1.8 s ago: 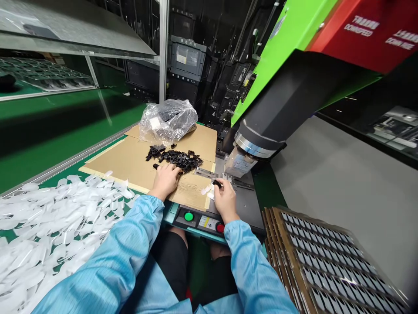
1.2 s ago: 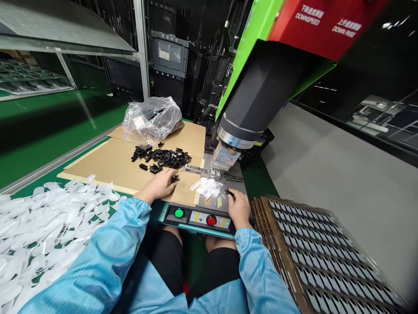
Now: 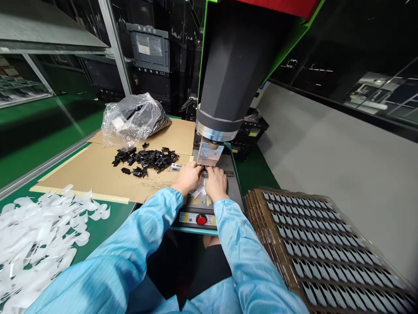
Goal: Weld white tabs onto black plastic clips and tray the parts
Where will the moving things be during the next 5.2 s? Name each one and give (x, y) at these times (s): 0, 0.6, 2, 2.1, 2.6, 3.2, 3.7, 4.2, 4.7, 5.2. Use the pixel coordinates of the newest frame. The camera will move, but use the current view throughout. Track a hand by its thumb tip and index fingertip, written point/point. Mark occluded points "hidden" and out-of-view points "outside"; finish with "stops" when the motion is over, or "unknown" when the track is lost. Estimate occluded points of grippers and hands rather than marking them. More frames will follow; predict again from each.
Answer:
black plastic clip: (206, 168) (207, 168) hidden hidden hidden (206, 169) (208, 168) (204, 209) (205, 220) (206, 222)
black plastic clip: (200, 167) (202, 168) hidden hidden hidden (200, 168) (200, 167) (197, 209) (198, 218) (199, 220)
left hand: (201, 172)/(202, 170) (165, 214)/(170, 189) (194, 212)/(192, 188) (197, 212)/(194, 188) (195, 195)/(188, 193) (202, 173)/(202, 167) (202, 170)/(201, 168) (200, 215)/(198, 208) (201, 225)/(200, 216) (202, 227)/(201, 220)
right hand: (210, 178)/(207, 169) (234, 216)/(230, 203) (208, 202)/(211, 186) (206, 201)/(209, 185) (203, 197)/(213, 183) (208, 173)/(210, 168) (208, 171)/(209, 169) (203, 215)/(205, 205) (205, 226)/(207, 215) (204, 225)/(207, 217)

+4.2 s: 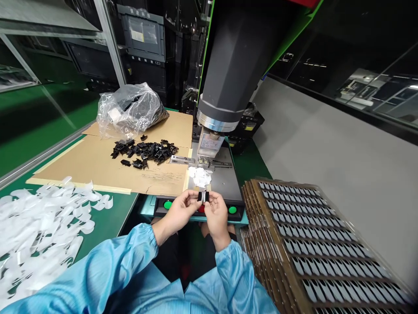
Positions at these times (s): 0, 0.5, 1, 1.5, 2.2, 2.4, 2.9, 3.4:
black plastic clip: (207, 196) (208, 206) (208, 208) (209, 209) (212, 211) stops
black plastic clip: (200, 196) (201, 204) (202, 206) (203, 207) stops
left hand: (203, 202)/(200, 195) (205, 210)/(203, 203) (205, 212)/(204, 206) (205, 212)/(203, 207) (209, 218)/(201, 209) (207, 220)/(200, 210) (211, 220)/(202, 210) (208, 216)/(202, 210)
right hand: (206, 202)/(207, 193) (208, 211)/(209, 202) (207, 211)/(209, 204) (206, 212)/(209, 204) (211, 217)/(214, 204) stops

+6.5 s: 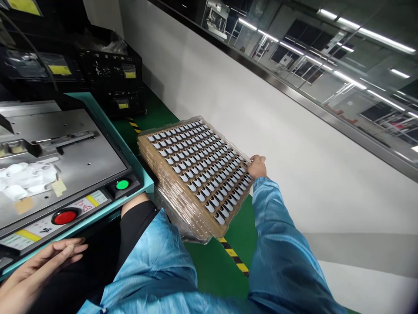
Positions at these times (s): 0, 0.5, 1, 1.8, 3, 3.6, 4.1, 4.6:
small white plastic tab: hidden hidden hidden (23, 175) hidden outside stops
right hand: (249, 164)/(251, 159) (245, 166)/(245, 161) (160, 135)/(157, 130) (40, 177)/(37, 179) (29, 140)/(12, 141) (41, 146)/(10, 135) outside outside

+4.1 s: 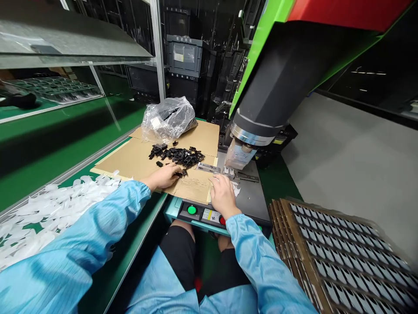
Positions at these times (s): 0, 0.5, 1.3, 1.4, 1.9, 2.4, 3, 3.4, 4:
black plastic clip: hidden (188, 171) (237, 174) (234, 174) (231, 174) (233, 171) hidden hidden (236, 175)
black plastic clip: (179, 174) (182, 180) (204, 173) (216, 170) (226, 173) (228, 170) hidden hidden (227, 172)
left hand: (178, 177)/(182, 174) (177, 182)/(180, 178) (205, 176)/(205, 175) (215, 173)/(214, 172) (229, 177)/(229, 171) (190, 210)/(203, 189) (192, 210)/(202, 189) (221, 181)/(219, 165) (231, 179)/(228, 167)
right hand: (214, 188)/(209, 179) (188, 175)/(189, 170) (237, 177)/(236, 172) (236, 176)/(234, 172) (233, 181)/(231, 170) (262, 234)/(261, 216) (261, 224)/(261, 212) (238, 183)/(246, 172) (230, 176)/(237, 171)

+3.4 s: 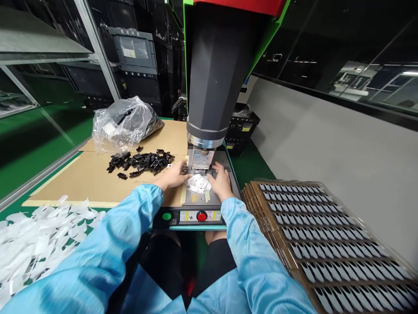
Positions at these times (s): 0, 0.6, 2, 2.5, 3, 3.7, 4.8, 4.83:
black plastic clip: hidden (206, 168) (219, 219) (221, 218) (218, 219) (221, 219) (230, 271) (234, 275)
black plastic clip: hidden (197, 167) (211, 217) (207, 216) (208, 219) (207, 213) (219, 254) (222, 258)
left hand: (191, 178)/(189, 161) (202, 173)/(198, 162) (213, 225)/(211, 214) (212, 223)/(209, 217) (214, 226)/(207, 217) (206, 217)/(210, 213) (219, 261)/(214, 252) (219, 266)/(215, 257)
right hand: (210, 175)/(215, 163) (202, 170)/(208, 164) (217, 223)/(219, 212) (221, 222)/(222, 211) (218, 222)/(220, 212) (221, 221)/(222, 210) (214, 265)/(221, 248) (217, 270)/(223, 253)

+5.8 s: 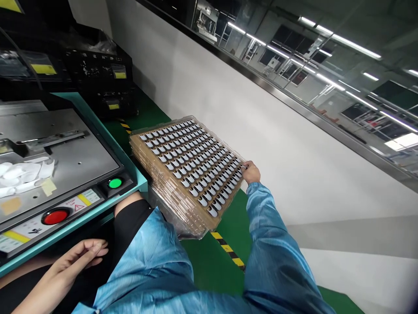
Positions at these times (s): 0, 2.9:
left hand: (98, 245)/(104, 241) outside

